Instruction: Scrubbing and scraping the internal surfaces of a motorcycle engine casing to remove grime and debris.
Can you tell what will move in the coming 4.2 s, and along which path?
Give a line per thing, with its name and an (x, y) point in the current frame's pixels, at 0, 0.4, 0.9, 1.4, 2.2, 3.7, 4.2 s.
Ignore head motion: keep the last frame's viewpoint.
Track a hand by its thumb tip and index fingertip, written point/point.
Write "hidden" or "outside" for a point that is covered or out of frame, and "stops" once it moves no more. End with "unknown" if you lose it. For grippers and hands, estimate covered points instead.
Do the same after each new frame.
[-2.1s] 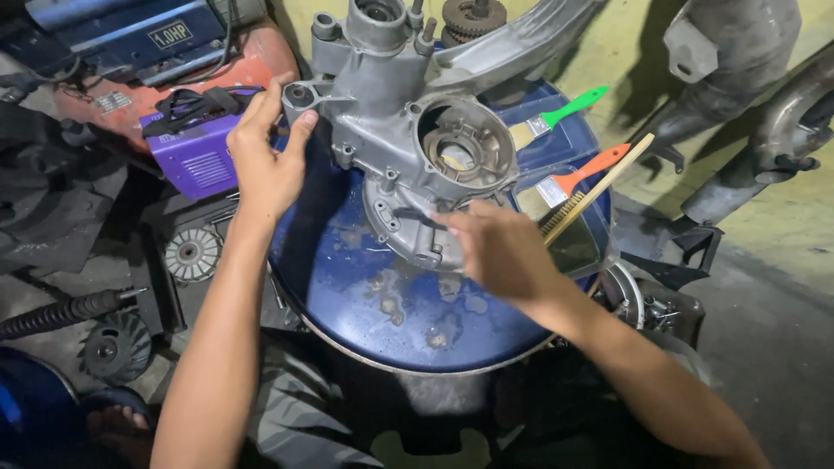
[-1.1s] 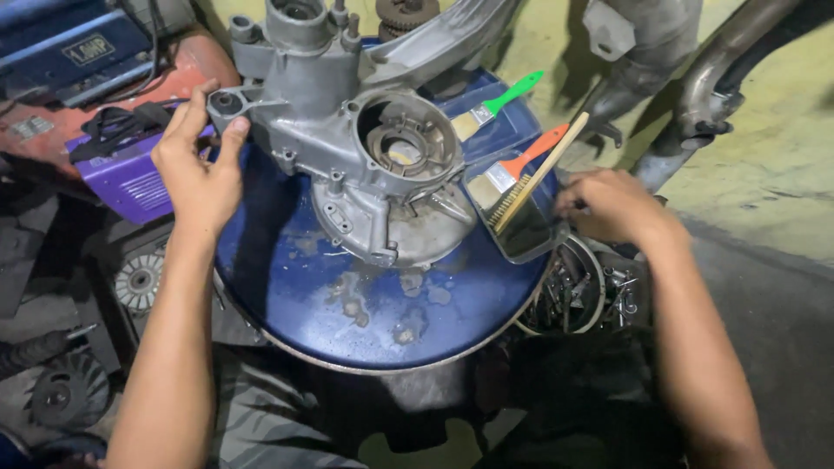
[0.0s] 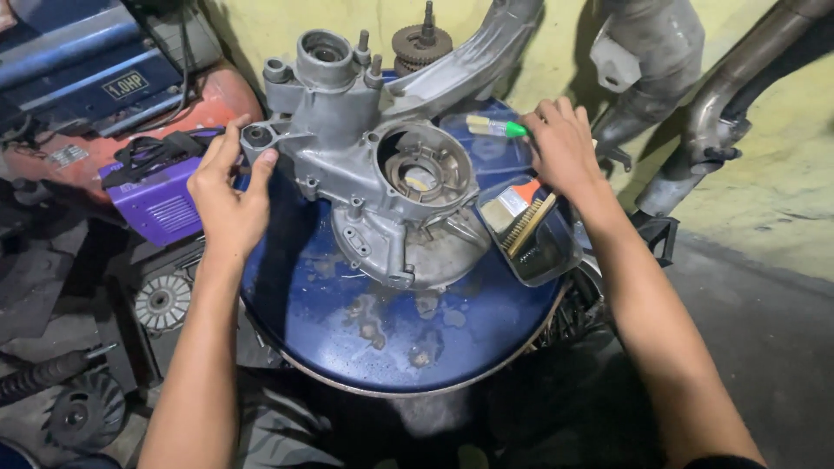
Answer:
green-handled paintbrush: (513, 129) (576, 113) (573, 118) (557, 110) (493, 112) (514, 127) (518, 132)
right hand: (527, 140)/(524, 128) (555, 123)/(563, 95) (592, 93)/(558, 111) (549, 106)/(554, 128) (510, 135)/(495, 100) (541, 105)/(540, 103) (537, 109)/(538, 111)

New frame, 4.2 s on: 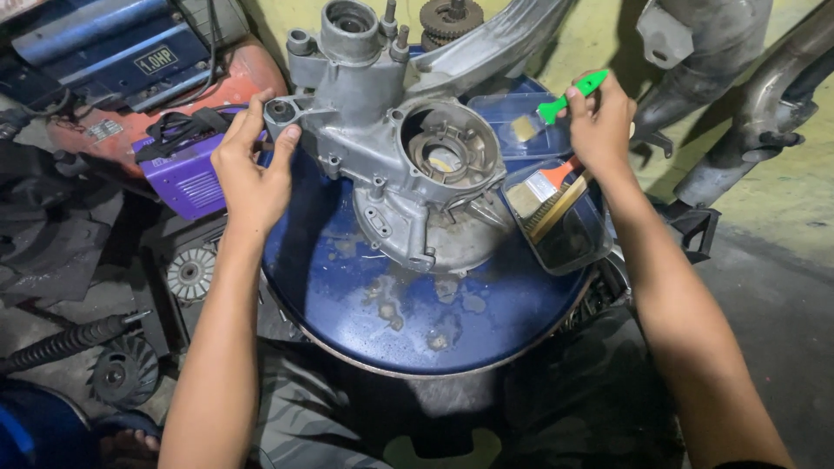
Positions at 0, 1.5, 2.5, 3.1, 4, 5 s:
orange-handled paintbrush: (555, 176) (555, 176) (555, 176) (555, 176) (559, 171) (577, 153)
right hand: (573, 86)/(575, 88) (575, 77)/(587, 78) (566, 108)/(544, 110) (567, 143)/(565, 129) (595, 160)/(596, 134) (610, 120)/(599, 121)

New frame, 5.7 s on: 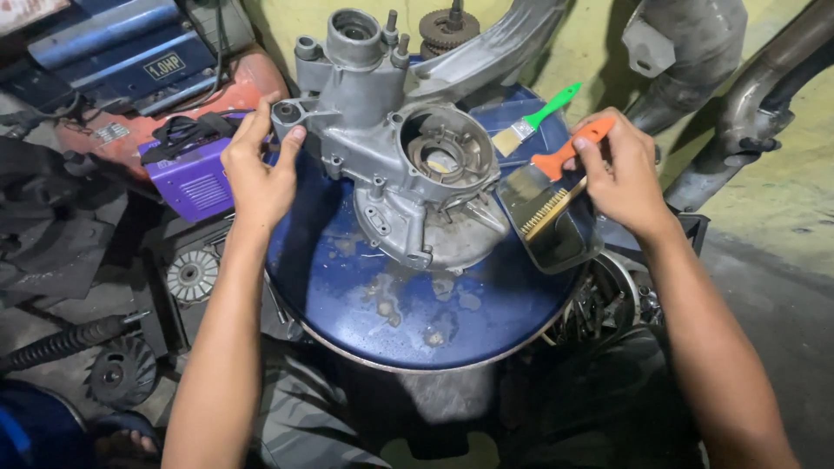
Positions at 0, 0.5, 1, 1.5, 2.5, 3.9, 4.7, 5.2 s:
grey metal engine casing: (397, 151) (397, 151) (394, 149) (383, 149) (380, 151) (394, 150) stops
orange-handled paintbrush: (551, 163) (549, 166) (516, 124) (329, 140) (301, 141) (540, 172) (530, 181) (530, 181)
right hand: (573, 138)/(569, 134) (568, 144)/(564, 142) (566, 115)/(587, 102) (377, 211)/(363, 170) (397, 210)/(377, 164) (566, 148)/(589, 119) (565, 138)/(594, 160) (596, 153)/(598, 134)

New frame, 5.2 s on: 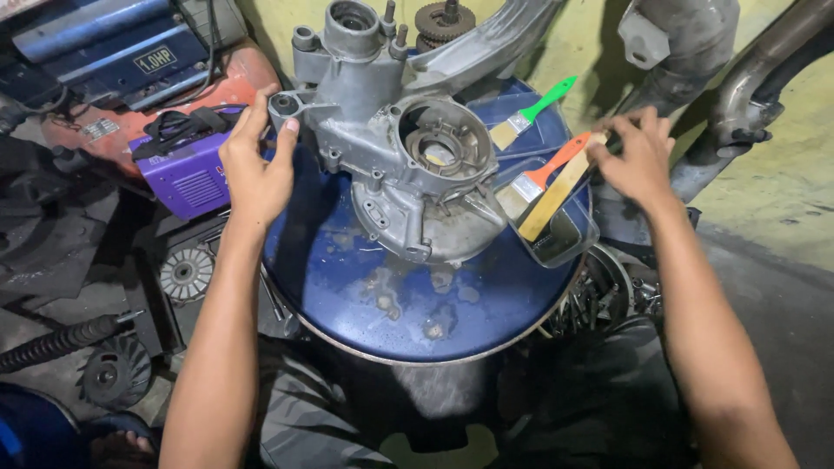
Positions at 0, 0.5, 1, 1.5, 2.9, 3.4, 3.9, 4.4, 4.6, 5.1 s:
small black scrubbing brush: hidden hidden (633, 209) (597, 199) (414, 165) (404, 136) (398, 143) (402, 171) (387, 163) (403, 205)
right hand: (593, 147)/(595, 128) (603, 199)/(599, 193) (621, 213)/(630, 206) (609, 201)/(616, 190) (437, 166)/(432, 163) (440, 141)/(419, 127) (431, 151)/(412, 139) (462, 215)/(412, 182) (440, 207)/(395, 176) (454, 238)/(413, 212)

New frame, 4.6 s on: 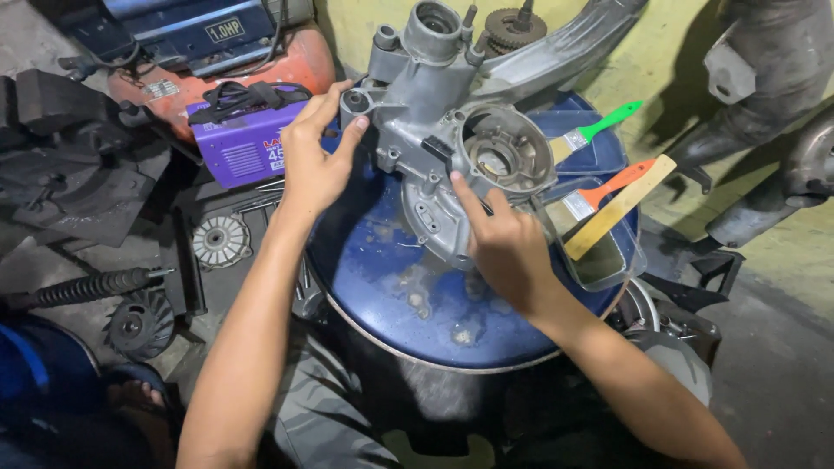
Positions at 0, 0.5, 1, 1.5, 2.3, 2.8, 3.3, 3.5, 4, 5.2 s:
grey metal engine casing: (453, 147) (455, 148) (461, 148) (462, 145) (462, 146) (471, 141) (465, 150) stops
small black scrubbing brush: (450, 162) (457, 205) (458, 220) (479, 211) (490, 214) (489, 212) (472, 218) (487, 220) (490, 212) (457, 221)
left hand: (362, 116)/(355, 86) (362, 117)/(354, 86) (363, 119)/(351, 83) (364, 115)/(354, 75) (380, 130)/(358, 103) (454, 189)/(461, 185) (444, 193)/(446, 185) (438, 175)/(447, 161) (439, 182)/(450, 162) (435, 198)/(448, 161)
right hand: (495, 213)/(457, 176) (502, 245)/(465, 213) (488, 254)/(465, 221) (515, 256)/(482, 224) (531, 247)/(503, 229) (523, 242)/(498, 217) (516, 239)/(481, 219) (538, 253)/(507, 229) (534, 253)/(501, 222) (495, 268)/(465, 222)

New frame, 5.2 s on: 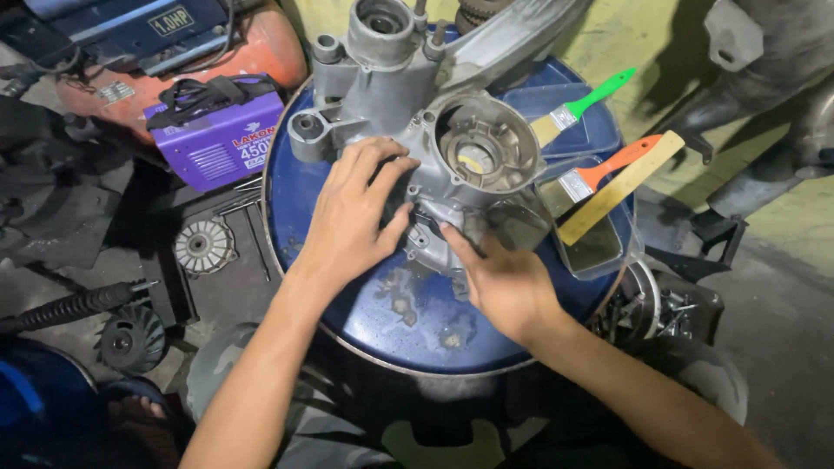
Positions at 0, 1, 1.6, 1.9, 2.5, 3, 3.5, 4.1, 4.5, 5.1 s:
small black scrubbing brush: (435, 225) (444, 232) (438, 215) (452, 230) (441, 224) (415, 256) (416, 270) (428, 274) (451, 264) (457, 248)
left hand: (406, 206)/(415, 166) (371, 207)/(414, 168) (349, 221)/(412, 169) (357, 214)/(413, 169) (392, 239)/(417, 164) (362, 211)/(418, 167) (361, 226)/(414, 164) (360, 230)/(416, 164) (368, 222)/(415, 164) (365, 221)/(412, 164)
right hand: (479, 272)/(444, 227) (490, 288)/(464, 242) (471, 228)/(449, 210) (496, 249)/(464, 234) (473, 238)/(455, 229) (455, 291)/(426, 271) (451, 312)/(425, 285) (454, 321)/(436, 285) (472, 277)/(480, 281) (499, 250)/(472, 246)

